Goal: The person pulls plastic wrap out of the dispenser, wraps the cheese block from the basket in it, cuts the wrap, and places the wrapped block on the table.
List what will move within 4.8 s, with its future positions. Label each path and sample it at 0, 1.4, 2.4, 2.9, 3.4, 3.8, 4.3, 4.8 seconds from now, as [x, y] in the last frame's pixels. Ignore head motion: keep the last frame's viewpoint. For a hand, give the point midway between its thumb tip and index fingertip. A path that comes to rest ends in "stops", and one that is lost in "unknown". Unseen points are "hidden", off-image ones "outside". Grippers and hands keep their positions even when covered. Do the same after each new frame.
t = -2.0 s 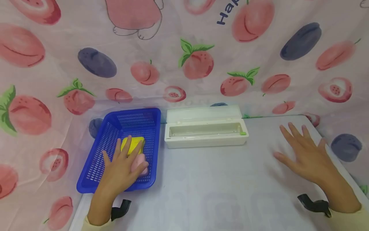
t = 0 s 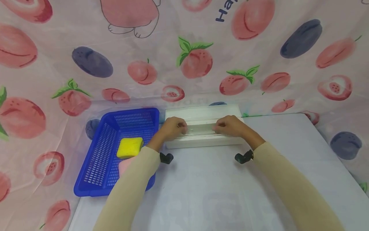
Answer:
clear plastic wrap sheet: [202, 130] [206, 124] [205, 124] [205, 121] [206, 119] [209, 117] [209, 118] [207, 120]
left hand: [187, 130] [185, 117] [186, 117] [183, 112] [183, 109] [187, 107] [182, 109] [182, 112]
right hand: [215, 132] [231, 118] [228, 115] [229, 113] [233, 109] [238, 105] [240, 108] [235, 112]

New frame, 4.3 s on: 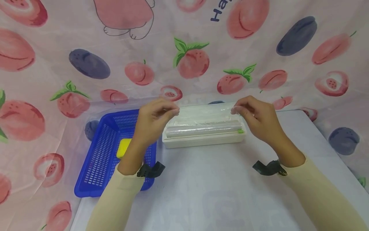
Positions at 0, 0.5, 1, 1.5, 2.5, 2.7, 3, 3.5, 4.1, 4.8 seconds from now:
clear plastic wrap sheet: [205, 118] [204, 120] [203, 124] [203, 131] [209, 160] [209, 172] [209, 177] stops
left hand: [178, 109] [179, 113] [174, 115] [173, 126] [184, 185] [189, 212] [192, 221] [200, 223] [198, 212] [197, 193]
right hand: [237, 107] [232, 111] [233, 114] [237, 120] [246, 159] [244, 179] [240, 199] [234, 208] [236, 177] [232, 188]

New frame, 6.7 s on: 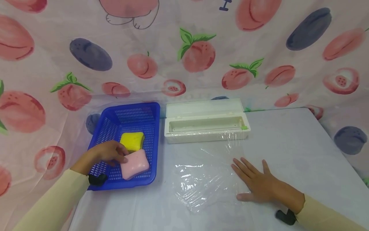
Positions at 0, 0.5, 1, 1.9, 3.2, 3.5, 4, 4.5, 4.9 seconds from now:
pink cheese block: [134, 164] [135, 163] [144, 153] [217, 176] [214, 174] stops
clear plastic wrap sheet: [208, 172] [208, 172] [208, 172] [208, 172] [208, 172] [208, 172] [210, 172] [211, 169] [210, 165]
left hand: [129, 159] [129, 157] [134, 150] [209, 167] [216, 172] [214, 172] [195, 208] [189, 195] [186, 175]

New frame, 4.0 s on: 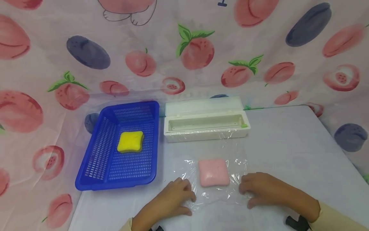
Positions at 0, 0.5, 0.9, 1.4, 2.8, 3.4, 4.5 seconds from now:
clear plastic wrap sheet: [210, 171] [211, 168] [210, 163] [209, 162] [210, 163] [211, 167] [209, 161]
left hand: [195, 207] [189, 193] [186, 174] [198, 173] [208, 173] [208, 179] [205, 175]
right hand: [245, 201] [246, 192] [243, 172] [236, 166] [218, 174] [218, 178] [220, 168]

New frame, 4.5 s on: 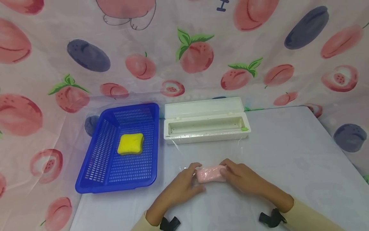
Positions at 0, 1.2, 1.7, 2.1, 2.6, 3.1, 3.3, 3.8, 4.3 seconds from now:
pink cheese block: [211, 174] [210, 156] [209, 150] [210, 150] [212, 150] [208, 150] stops
clear plastic wrap sheet: [209, 163] [210, 155] [209, 149] [209, 149] [213, 150] [208, 150] stops
left hand: [205, 177] [199, 150] [207, 152] [205, 152] [213, 144] [241, 127] [243, 129] [236, 125] [219, 127]
right hand: [220, 170] [220, 150] [214, 152] [214, 152] [236, 132] [242, 129] stops

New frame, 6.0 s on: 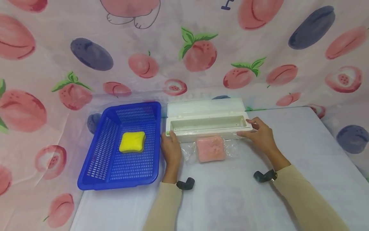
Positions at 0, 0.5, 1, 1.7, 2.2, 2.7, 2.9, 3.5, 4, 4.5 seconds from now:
pink cheese block: [210, 149] [210, 149] [210, 149] [212, 155] [215, 163] [214, 164] [214, 165] [215, 160] [216, 168] [218, 171]
clear plastic wrap sheet: [210, 149] [210, 149] [211, 149] [209, 158] [215, 168] [215, 168] [215, 169] [216, 165] [217, 167] [218, 169]
left hand: [171, 132] [184, 142] [186, 142] [187, 142] [204, 167] [206, 168] [205, 171] [211, 178] [215, 184] [214, 173]
right hand: [243, 128] [248, 134] [236, 142] [218, 158] [224, 157] [221, 164] [222, 166] [224, 179] [222, 182] [222, 175]

